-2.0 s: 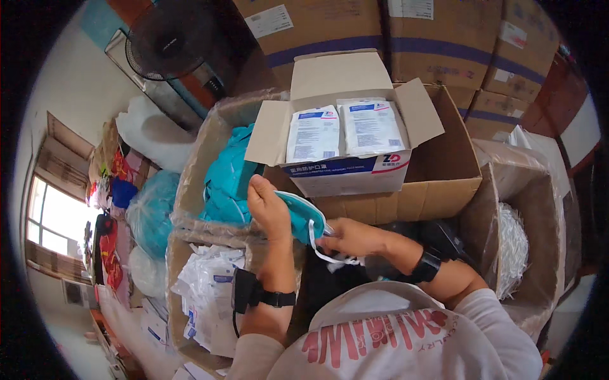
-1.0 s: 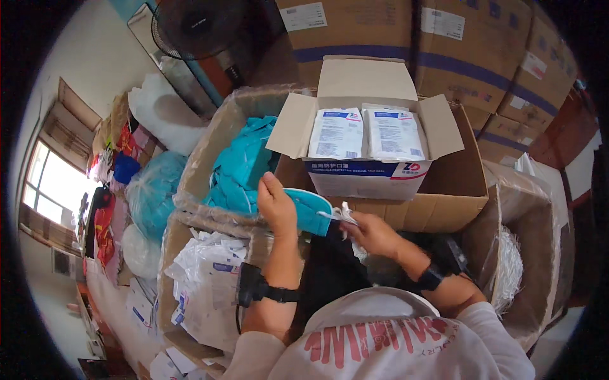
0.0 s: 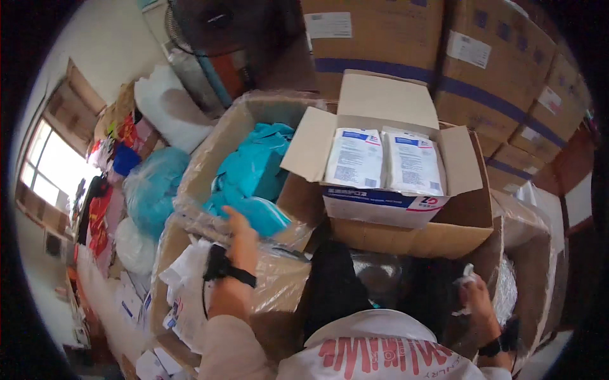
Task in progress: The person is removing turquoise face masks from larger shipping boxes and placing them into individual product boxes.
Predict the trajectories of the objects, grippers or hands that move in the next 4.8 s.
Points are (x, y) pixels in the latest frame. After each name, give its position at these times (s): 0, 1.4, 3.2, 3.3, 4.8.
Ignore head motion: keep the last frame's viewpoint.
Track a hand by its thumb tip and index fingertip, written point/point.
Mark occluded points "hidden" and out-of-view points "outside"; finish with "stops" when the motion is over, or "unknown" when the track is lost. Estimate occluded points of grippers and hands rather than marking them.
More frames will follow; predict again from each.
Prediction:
white and blue mask packets: (413, 163) (416, 142) (315, 281) (317, 280) (344, 283)
turquoise folded face masks: hidden hidden (320, 260) (327, 261) (384, 304)
left hand: (223, 205)/(238, 213) (397, 127)/(389, 123) (299, 244)/(299, 247) (300, 242)/(301, 245) (338, 257)/(337, 254)
right hand: (472, 280)/(466, 279) (439, 175)/(441, 161) (365, 334)/(369, 325) (367, 330)/(372, 322) (359, 279)/(360, 272)

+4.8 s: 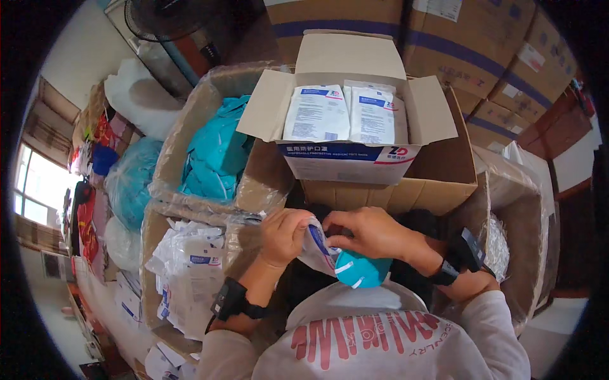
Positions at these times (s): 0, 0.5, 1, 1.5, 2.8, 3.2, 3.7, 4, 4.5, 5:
white and blue mask packets: (317, 247) (318, 256) (311, 265) (314, 275) (301, 271) (158, 244) (183, 297) hidden hidden hidden
turquoise folded face masks: (362, 269) (358, 276) (361, 263) (360, 269) (360, 274) (426, 147) (397, 174) (392, 178) (366, 214) (376, 228)
white elastic mask straps: hidden hidden hidden hidden hidden (388, 187) (392, 220) (386, 239) (374, 162) (388, 174)
left hand: (308, 219)/(308, 216) (308, 226)/(312, 221) (313, 223)/(310, 219) (329, 231)/(329, 224) (307, 230)/(306, 227) (146, 258)/(147, 255) (246, 287)/(245, 282) (203, 269)/(206, 265) (347, 200)/(351, 183) (367, 218)/(368, 209)
right hand: (332, 242)/(334, 234) (330, 242)/(328, 236) (348, 218)/(352, 213) (342, 232)/(346, 228) (344, 247)/(341, 241) (450, 163)/(442, 154) (426, 177)/(418, 171) (424, 183)/(414, 177) (402, 203)/(392, 205) (420, 206)/(420, 193)

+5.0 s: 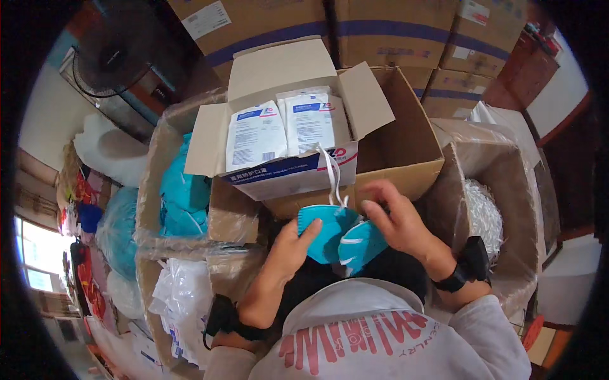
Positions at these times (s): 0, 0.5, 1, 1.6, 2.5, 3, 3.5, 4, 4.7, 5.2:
turquoise folded face masks: (333, 234) (319, 220) (314, 237) (299, 276) (300, 258) (300, 262) (238, 242) (306, 303) stops
white elastic mask straps: (333, 178) (322, 165) (320, 175) (312, 206) hidden hidden (302, 236) (306, 272) (312, 276) (317, 279)
left hand: (320, 227)/(322, 216) (289, 215)/(300, 208) (290, 231)/(310, 221) (301, 269)/(299, 259) (292, 243)/(290, 231) (301, 205)/(297, 212) (235, 186)/(236, 196) (318, 272)/(329, 264) (325, 300)/(325, 309) (310, 284)/(313, 295)
right hand: (368, 203)/(366, 189) (356, 218)/(357, 214) (331, 272)/(329, 262) (316, 274)/(309, 252) (321, 251)/(320, 244) (306, 253)/(311, 246) (345, 237)/(347, 253) (320, 270)/(316, 274) (380, 305)/(379, 304) (422, 213)/(420, 226)

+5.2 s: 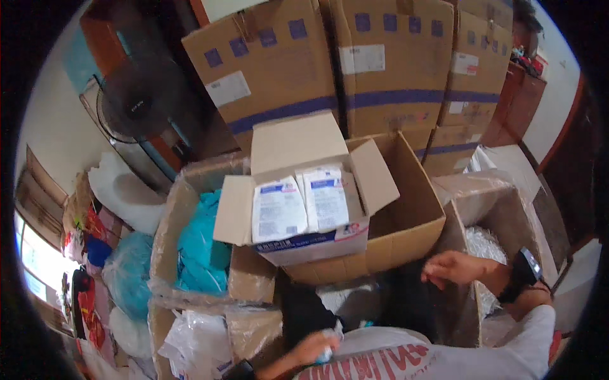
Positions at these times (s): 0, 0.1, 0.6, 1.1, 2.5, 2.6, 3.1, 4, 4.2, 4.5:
turquoise folded face masks: (326, 351) (319, 338) (277, 306) (251, 292) (246, 304) (230, 300) (307, 344) (304, 355) (309, 358) (304, 361)
white elastic mask straps: (336, 332) (313, 301) (300, 326) (299, 311) (298, 298) (292, 302) (323, 310) (358, 348) (362, 349) hidden
left hand: (330, 337)/(332, 346) (300, 301)/(311, 314) (240, 242)/(260, 250) (216, 235)/(228, 235) (202, 259)/(217, 259) (199, 261)/(208, 258) (330, 318)/(332, 308) (355, 357)/(350, 356) (359, 366)/(356, 362) (360, 372)/(353, 366)
right hand: (428, 272)/(428, 283) (412, 268)/(408, 280) (314, 273)/(299, 298) (326, 303)/(311, 329) (321, 294)/(316, 300) (326, 300)/(324, 309) (333, 312)/(333, 307) (364, 361)/(365, 364) (385, 362)/(387, 365) (410, 358)/(418, 361)

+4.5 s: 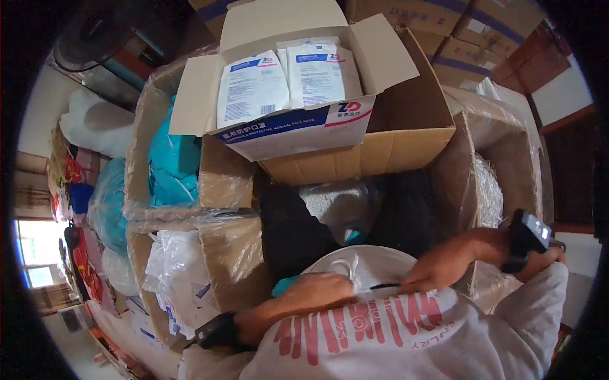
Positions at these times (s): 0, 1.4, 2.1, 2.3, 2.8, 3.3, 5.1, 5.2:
turquoise folded face masks: (285, 286) (256, 191) (232, 165) (229, 164) (232, 159) (221, 182) hidden hidden
white elastic mask straps: hidden hidden (293, 234) (270, 226) (188, 227) (196, 255) hidden hidden
left hand: (350, 301)/(341, 292) (227, 152)/(242, 165) (143, 103)/(181, 111) (145, 109)/(176, 118) (186, 119)/(220, 129) (152, 141)/(175, 141) (175, 209)/(188, 195) (187, 187)/(201, 170)
right hand: (410, 292)/(417, 295) (249, 269)/(263, 257) (266, 127)/(248, 149) (265, 200)/(249, 200) (187, 260)/(203, 254) (193, 274)/(211, 278) (307, 103)/(315, 64) (303, 104)/(314, 66)

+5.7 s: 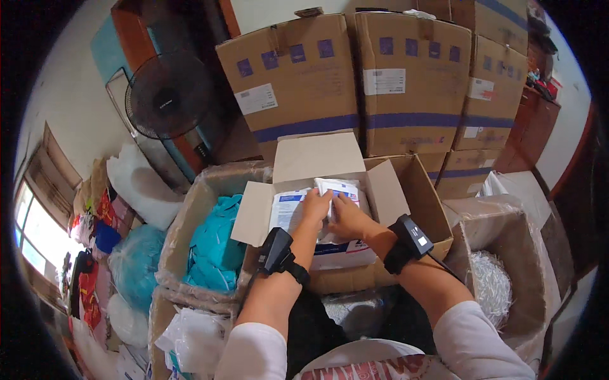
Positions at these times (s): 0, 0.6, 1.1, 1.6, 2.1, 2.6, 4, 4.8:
white and blue mask packets: (339, 203) (312, 218) (309, 305) (318, 349) (287, 320) (309, 317) (209, 347) (209, 347)
turquoise folded face masks: hidden hidden hidden hidden (290, 299) (315, 306) (337, 273) (332, 306)
left hand: (326, 191)/(323, 192) (289, 185)/(294, 183) (324, 277)/(328, 268) (332, 313)/(330, 316) (277, 277)/(282, 281) (284, 285)/(289, 284) (331, 302)/(334, 293) (323, 313)/(324, 306)
right hand: (329, 226)/(335, 199) (340, 203)/(345, 171) (340, 283)/(341, 275) (338, 325)/(351, 317) (349, 358)/(346, 351) (326, 318)/(332, 307) (366, 286)/(362, 273) (365, 306)/(356, 316)

